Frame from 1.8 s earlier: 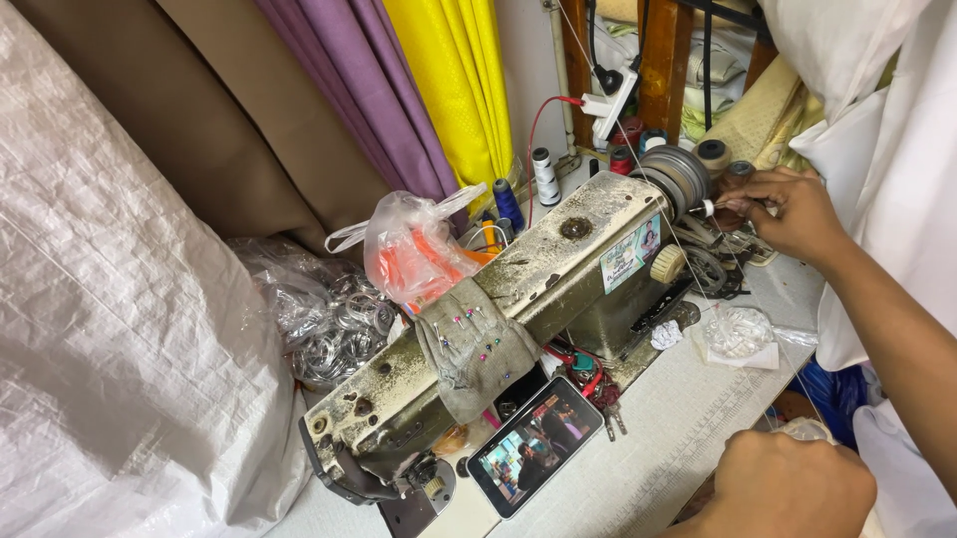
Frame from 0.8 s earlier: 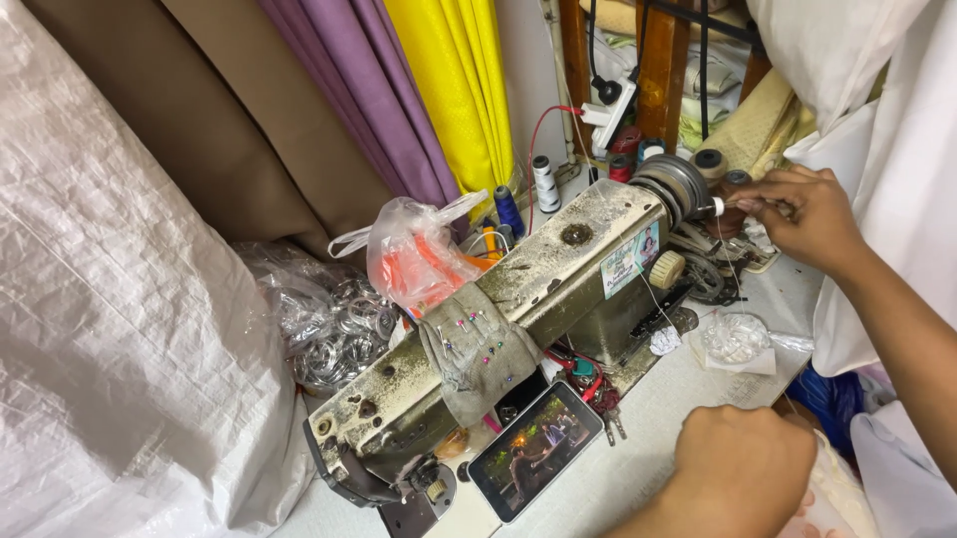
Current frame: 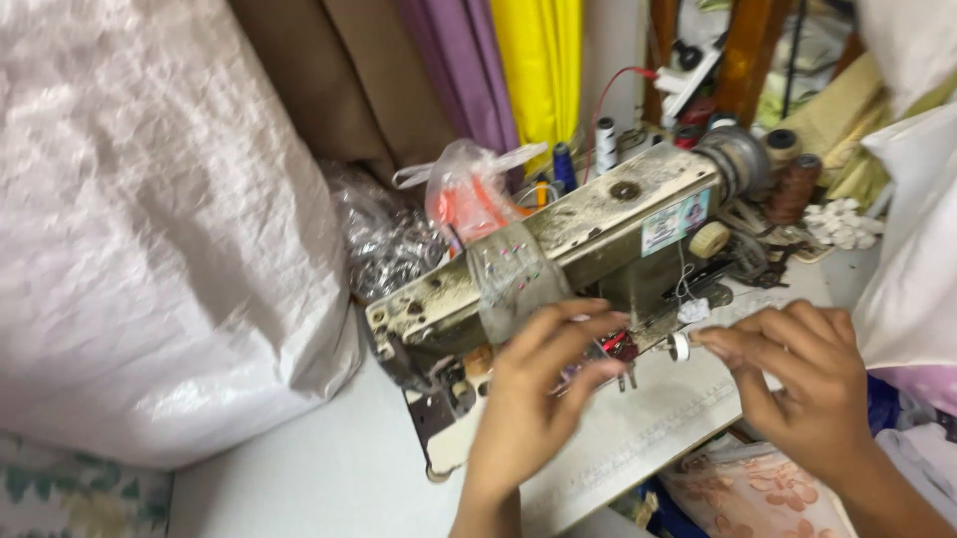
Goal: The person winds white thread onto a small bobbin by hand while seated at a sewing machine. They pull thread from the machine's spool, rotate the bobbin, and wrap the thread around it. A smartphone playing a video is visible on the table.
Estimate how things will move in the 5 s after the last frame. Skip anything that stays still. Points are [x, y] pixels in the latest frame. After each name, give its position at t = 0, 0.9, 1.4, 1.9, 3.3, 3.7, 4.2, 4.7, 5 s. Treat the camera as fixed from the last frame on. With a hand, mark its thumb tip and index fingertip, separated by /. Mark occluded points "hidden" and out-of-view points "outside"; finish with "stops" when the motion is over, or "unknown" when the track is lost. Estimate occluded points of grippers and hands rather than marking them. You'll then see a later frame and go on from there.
small bobbin of white thread: [679, 347] [484, 501] [465, 502] [467, 515] [489, 521] [491, 532] [482, 536] [490, 524] outside
thin metal screwdriver: [697, 344] [655, 340] [562, 366] hidden hidden hidden hidden hidden hidden
white thread strand: [683, 276] [519, 386] [506, 399] [536, 417] [537, 433] [531, 435] [536, 473] [545, 475] [512, 517]
left hand: [620, 374]/[622, 333] [479, 509]/[476, 495] [455, 508]/[459, 496] [458, 524]/[462, 508] [499, 537]/[493, 508] outside/[490, 518] outside/[481, 518] outside/[486, 507] outside/[496, 528]
right hand: [729, 341]/[699, 336] [698, 359]/[673, 331] [457, 499]/[444, 487] [505, 517]/[502, 506] [515, 489]/[518, 484] [521, 503]/[518, 492] outside outside/[520, 532] [530, 502]/[531, 501]

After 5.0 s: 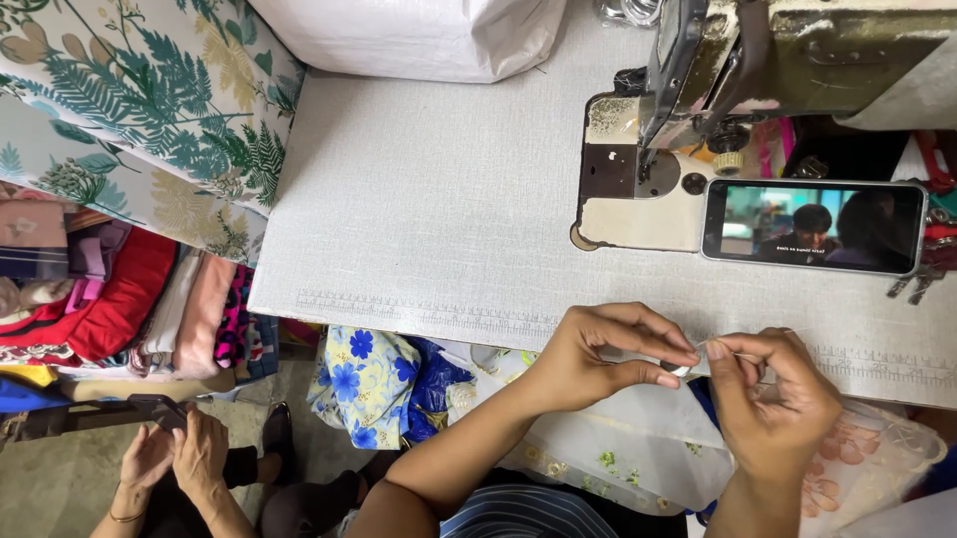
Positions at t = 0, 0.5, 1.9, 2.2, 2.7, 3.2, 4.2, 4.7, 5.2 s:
small bobbin of white thread: [680, 371] [686, 361] [676, 359] [675, 403] [685, 399] [681, 394] [675, 371] [661, 404] [668, 410]
white thread strand: [698, 350] hidden hidden [694, 391] hidden hidden [663, 403] [710, 400] [713, 394]
left hand: [679, 386]/[692, 356] [690, 381]/[701, 330] [669, 379]/[679, 338] [675, 423]/[688, 389] [672, 421]/[686, 378] [682, 415]/[696, 384] [662, 392]/[676, 355] [658, 429]/[674, 393] [651, 428]/[672, 393]
right hand: [713, 343]/[717, 344] [696, 371]/[721, 345] [675, 388]/[671, 388] [712, 385]/[704, 387] [672, 438]/[669, 431] [711, 403]/[710, 408] [662, 416]/[657, 416] [765, 415]/[760, 412] [663, 439]/[661, 434]

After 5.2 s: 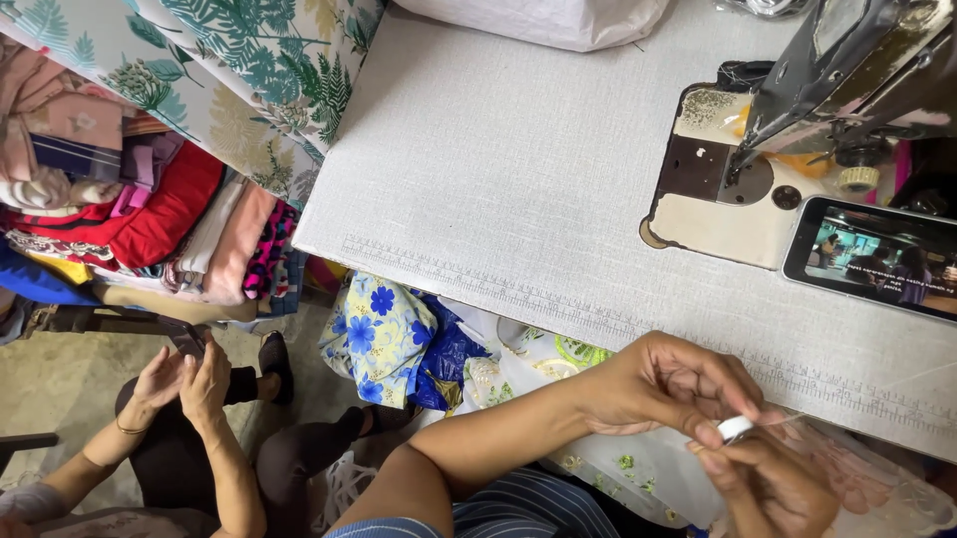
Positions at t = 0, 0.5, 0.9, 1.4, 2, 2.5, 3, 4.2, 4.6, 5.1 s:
small bobbin of white thread: [734, 427] [714, 427] [744, 403] [745, 407] [737, 435] [725, 427] [735, 431] [746, 378] [732, 352] [753, 402]
white thread strand: [781, 420] [763, 448] [723, 436] [766, 406] [757, 426] [802, 413] [851, 439] [766, 430] [792, 452] [788, 444]
left hand: [709, 441]/[743, 411] [704, 454]/[732, 425] [726, 421]/[755, 390] [741, 431]/[760, 398] [729, 455]/[752, 426] [708, 448]/[733, 414] [725, 447]/[744, 418] [740, 405]/[744, 365] [730, 367]/[728, 341] [742, 416]/[764, 385]
right hand: [708, 454]/[706, 449] [818, 499]/[803, 477] [704, 465]/[696, 461] [776, 411]/[774, 412] [769, 420]/[759, 424] [715, 445]/[705, 445] [742, 456]/[731, 460] [770, 483]/[768, 484] outside [821, 470]/[812, 467]

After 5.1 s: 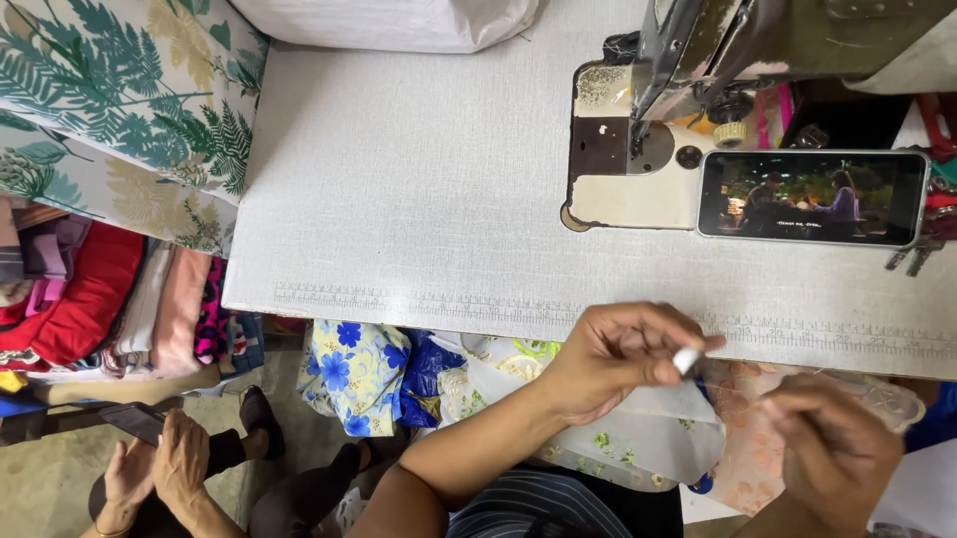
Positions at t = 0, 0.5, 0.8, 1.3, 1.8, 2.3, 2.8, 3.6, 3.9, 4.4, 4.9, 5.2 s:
small bobbin of white thread: [686, 362] [707, 395] [746, 368] [709, 393] [705, 432] [699, 392] [711, 416] [701, 381] [690, 458] [693, 428] [715, 472] [710, 437]
white thread strand: [733, 392] [759, 417] [730, 407] [728, 394] [710, 406] [692, 419] [844, 411] [786, 387] [813, 393] [837, 423] [836, 392] [867, 407]
left hand: [680, 378]/[692, 343] [708, 416]/[720, 383] [731, 386]/[747, 356] [703, 407]/[720, 386] [687, 447]/[706, 408] [687, 417]/[705, 377] [705, 435]/[719, 397] [692, 401]/[702, 362] [663, 469]/[694, 438] [679, 446]/[700, 407] [692, 487]/[718, 453] [701, 453]/[716, 426]
right hand: [773, 406]/[763, 405] [817, 454]/[805, 453] [718, 426]/[718, 425] [740, 392]/[742, 403] [718, 423]/[712, 427] [681, 437]/[678, 438] [705, 456]/[701, 456] [690, 425]/[686, 418] [748, 425]/[748, 418] [676, 466]/[665, 468] [728, 445]/[722, 448] [732, 447]/[728, 464]

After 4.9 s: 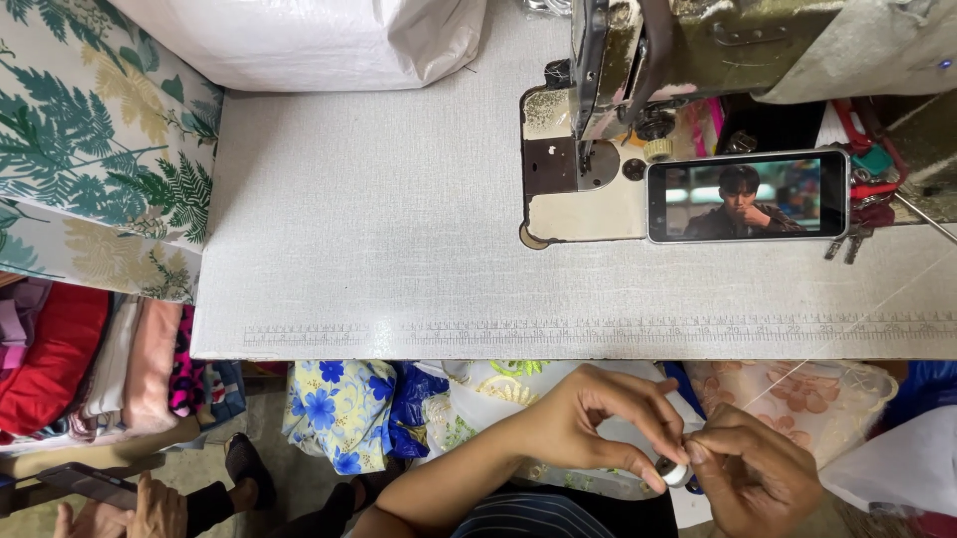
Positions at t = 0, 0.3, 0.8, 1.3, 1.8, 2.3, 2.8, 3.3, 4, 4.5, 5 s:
small bobbin of white thread: [674, 472] [669, 438] [682, 479] [651, 442] [659, 437] [670, 428] [645, 392] [667, 419] [674, 379] [684, 411] [682, 410]
white thread strand: [778, 383] [806, 394] [759, 388] [714, 397] [718, 393] [721, 383] [668, 408] [690, 407] [756, 380] [769, 391] [793, 396]
left hand: [655, 489]/[675, 453] [662, 455]/[674, 427] [669, 499]/[687, 461] [654, 456]/[659, 433] [653, 452]/[662, 425] [661, 446]/[672, 419] [630, 393]/[651, 377] [670, 437]/[679, 406] [672, 399]/[675, 364] [677, 426]/[686, 394] [679, 423]/[692, 408]
right hand: [690, 445]/[686, 448] [693, 446]/[692, 463] [689, 461]/[687, 475] [758, 465]/[743, 445] unknown

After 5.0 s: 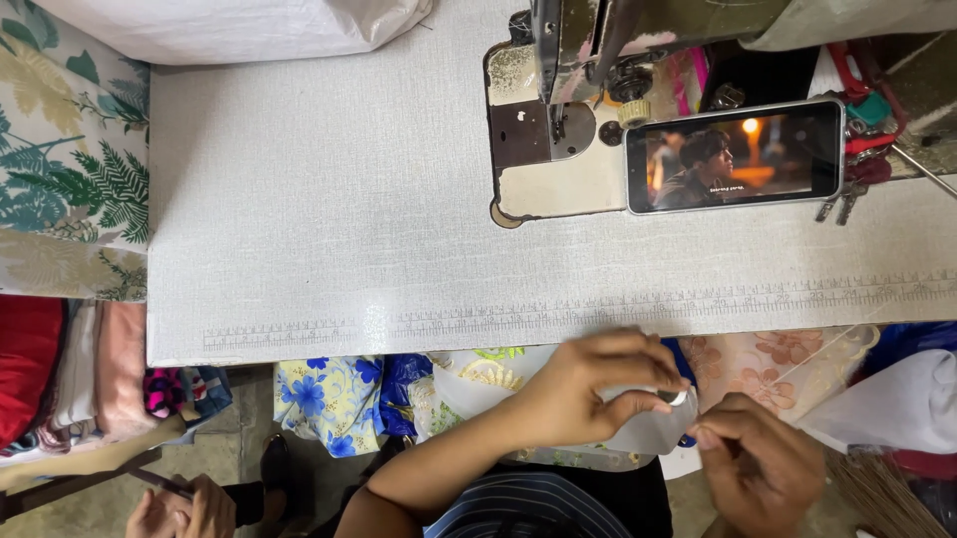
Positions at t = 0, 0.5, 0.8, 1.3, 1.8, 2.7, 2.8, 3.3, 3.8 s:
small bobbin of white thread: [673, 395] [683, 431] [681, 389] [658, 396] [664, 421] [656, 438] [660, 423] [663, 408] [675, 419]
white thread strand: [790, 374] [800, 349] [765, 373] [785, 356] [748, 352] [771, 356] [785, 363] [780, 375] [794, 371]
left hand: [670, 408]/[683, 392] [677, 443]/[695, 417] [677, 405]/[688, 373] [659, 409]/[668, 390] [656, 435]/[674, 405] [649, 454]/[670, 425] [659, 441]/[671, 416] [658, 429]/[665, 391] [677, 434]/[690, 410]
right hand: [695, 426]/[686, 430] [720, 402]/[707, 413] [678, 425]/[667, 425] [699, 409]/[686, 417] [678, 406]/[669, 414] [709, 416]/[695, 423] [708, 417]/[699, 421] [667, 435]/[659, 422] [737, 412]/[726, 410]

